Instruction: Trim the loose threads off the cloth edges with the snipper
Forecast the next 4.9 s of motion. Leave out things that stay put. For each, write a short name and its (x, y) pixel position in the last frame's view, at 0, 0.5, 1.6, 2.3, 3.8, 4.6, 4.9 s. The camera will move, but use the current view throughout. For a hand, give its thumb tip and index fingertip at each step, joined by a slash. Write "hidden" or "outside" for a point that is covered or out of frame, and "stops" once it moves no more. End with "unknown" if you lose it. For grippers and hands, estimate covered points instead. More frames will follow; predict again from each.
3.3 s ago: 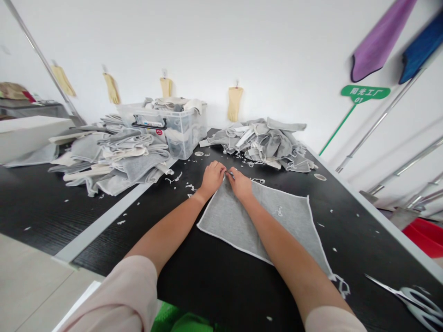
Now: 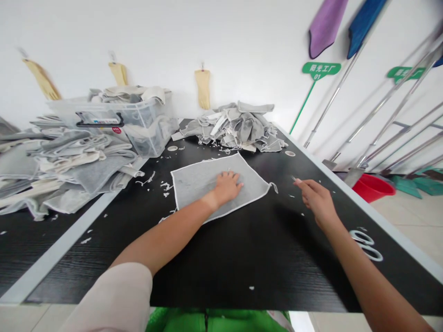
white thread strand: (274, 187) (274, 183) (269, 179) (265, 169) (275, 171) stops
left hand: (245, 185)/(242, 178) (269, 183)/(265, 177) (268, 179)/(268, 179) (264, 167)/(268, 169) (274, 169)/(279, 172) stops

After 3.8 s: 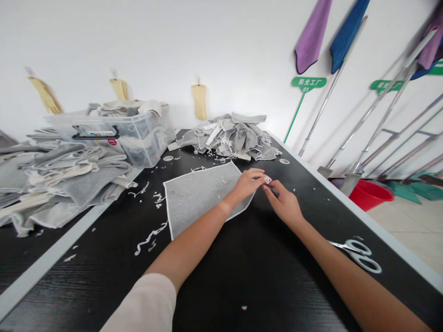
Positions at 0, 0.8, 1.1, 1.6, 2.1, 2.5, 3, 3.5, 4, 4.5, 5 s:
white thread strand: (267, 180) (263, 177) (265, 179) (266, 180) (265, 180) (266, 181) (265, 181) (264, 179) (262, 172) (270, 179) (269, 178)
left hand: (266, 178)/(270, 180) (261, 176)/(266, 176) (263, 178)/(269, 178) (265, 179)/(269, 180) (264, 179)/(269, 180) (264, 180)/(269, 182) (263, 181)/(268, 181) (262, 178)/(268, 179) (261, 171)/(265, 172) (269, 179)/(273, 180) (268, 177)/(272, 178)

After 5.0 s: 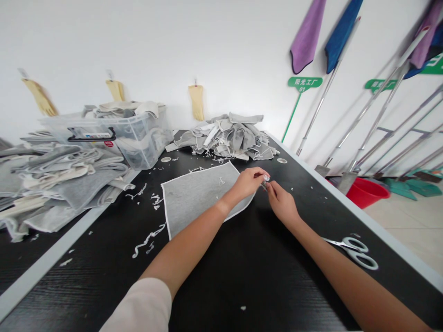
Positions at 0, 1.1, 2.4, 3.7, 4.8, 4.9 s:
right hand: (268, 185)/(266, 192) (263, 187)/(264, 190) (265, 186)/(265, 191) (264, 187)/(266, 190) (264, 196)/(264, 192) (266, 197)/(264, 192)

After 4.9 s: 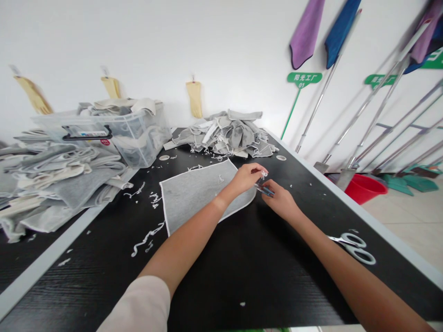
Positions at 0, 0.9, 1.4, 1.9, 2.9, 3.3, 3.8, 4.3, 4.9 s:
small thread snipper: (265, 191) (264, 188) (265, 189) (265, 188) (266, 186) (267, 186) (265, 185) (267, 184) (269, 182)
left hand: (264, 173)/(268, 174) (264, 173)/(268, 174) (266, 174)/(269, 175) (267, 175)/(270, 176) (268, 176)/(271, 177) (268, 177)/(271, 177) (267, 175)/(271, 175) (262, 171)/(266, 172) (264, 185)/(270, 179)

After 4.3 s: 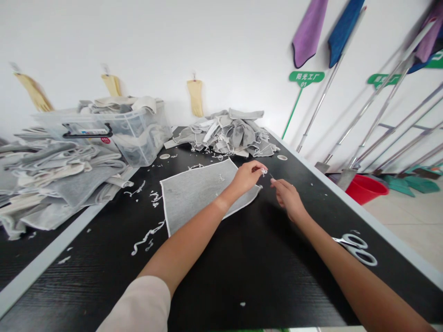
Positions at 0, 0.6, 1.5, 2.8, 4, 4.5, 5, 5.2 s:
grey cloth with white edging: (204, 194) (204, 194) (204, 194) (213, 205) stops
small thread snipper: (268, 184) (271, 182) (303, 180) (284, 177) (254, 165) (247, 168) stops
white thread strand: (264, 172) (268, 180) (292, 186) hidden (293, 189) stops
left hand: (263, 170)/(268, 171) (266, 184)/(272, 179) (243, 181)/(248, 180) (235, 170)/(237, 169) (245, 168)/(245, 168) (244, 168)/(245, 170) unknown

